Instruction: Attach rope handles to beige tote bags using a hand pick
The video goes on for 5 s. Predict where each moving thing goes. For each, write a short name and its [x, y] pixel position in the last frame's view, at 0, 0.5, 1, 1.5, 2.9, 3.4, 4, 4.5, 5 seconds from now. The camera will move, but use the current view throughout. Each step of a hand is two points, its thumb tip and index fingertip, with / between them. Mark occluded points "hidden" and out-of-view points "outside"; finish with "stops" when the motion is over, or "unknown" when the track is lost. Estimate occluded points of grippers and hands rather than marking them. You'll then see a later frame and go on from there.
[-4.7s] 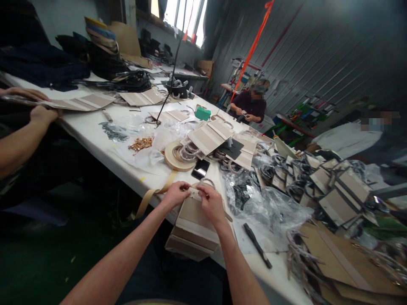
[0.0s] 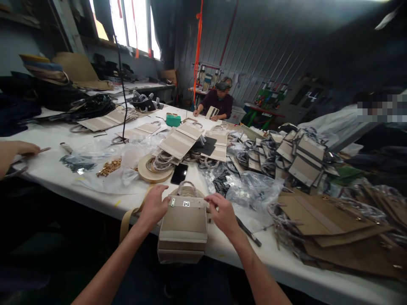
black hand pick: [248, 231] [248, 231] [248, 231] [248, 231] [248, 231] [248, 231] [240, 220] [247, 221] [209, 196]
left hand: [170, 195]/[171, 188] [195, 206]/[195, 199] [196, 206]/[196, 201] [196, 207]/[196, 200] [195, 207]/[196, 200] [195, 207]/[196, 200] [195, 208]/[194, 197] [197, 206]/[194, 198] [196, 208]/[194, 204]
right hand: [212, 199]/[204, 199] [202, 206]/[200, 206] [203, 205]/[200, 207] [202, 205]/[200, 207] [202, 203]/[196, 202] [200, 207]/[197, 200] [233, 217]/[235, 217] [246, 211]/[249, 210] [208, 178]/[208, 191]

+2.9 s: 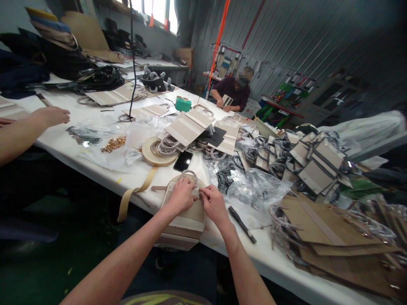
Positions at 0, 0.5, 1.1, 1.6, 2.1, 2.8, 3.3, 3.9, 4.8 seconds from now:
black hand pick: [242, 225] [242, 225] [238, 215] [247, 218] [212, 187] [203, 186] stops
right hand: [202, 193]/[197, 191] [200, 197]/[198, 189] [231, 211]/[233, 211] [249, 209]/[251, 208] [214, 169]/[211, 183] [203, 168]/[203, 185] [208, 167]/[210, 184] [207, 158]/[210, 173] [204, 165]/[207, 181]

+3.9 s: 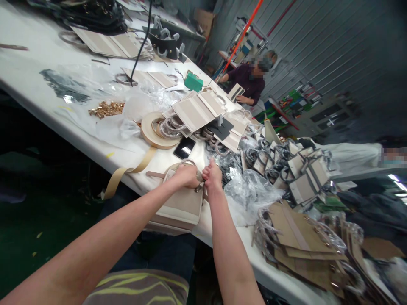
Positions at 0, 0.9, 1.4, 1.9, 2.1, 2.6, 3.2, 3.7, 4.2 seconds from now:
black hand pick: [209, 177] [211, 180] [212, 171] [211, 176] [212, 183] [211, 183] [209, 183] [184, 173] [180, 170]
left hand: [196, 185]/[194, 178] [193, 186]/[194, 179] [193, 187]/[194, 182] [195, 185]/[195, 180] [195, 186]/[195, 180] [194, 184]/[195, 180] [168, 174]/[166, 171] [169, 176]/[169, 173] [169, 178]/[169, 171]
right hand: [216, 150]/[215, 167] [217, 159]/[213, 177] [213, 147]/[215, 164] [211, 159]/[209, 176] [221, 163]/[215, 180] unknown

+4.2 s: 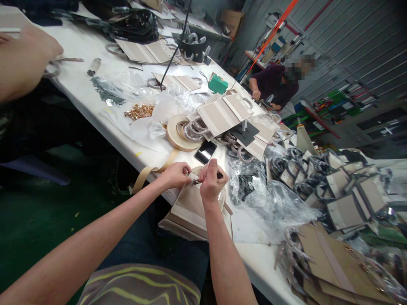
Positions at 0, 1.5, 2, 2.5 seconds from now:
right hand: [215, 159]/[207, 178] [228, 150]/[220, 171] [223, 155]/[214, 176] [205, 151]/[202, 171]

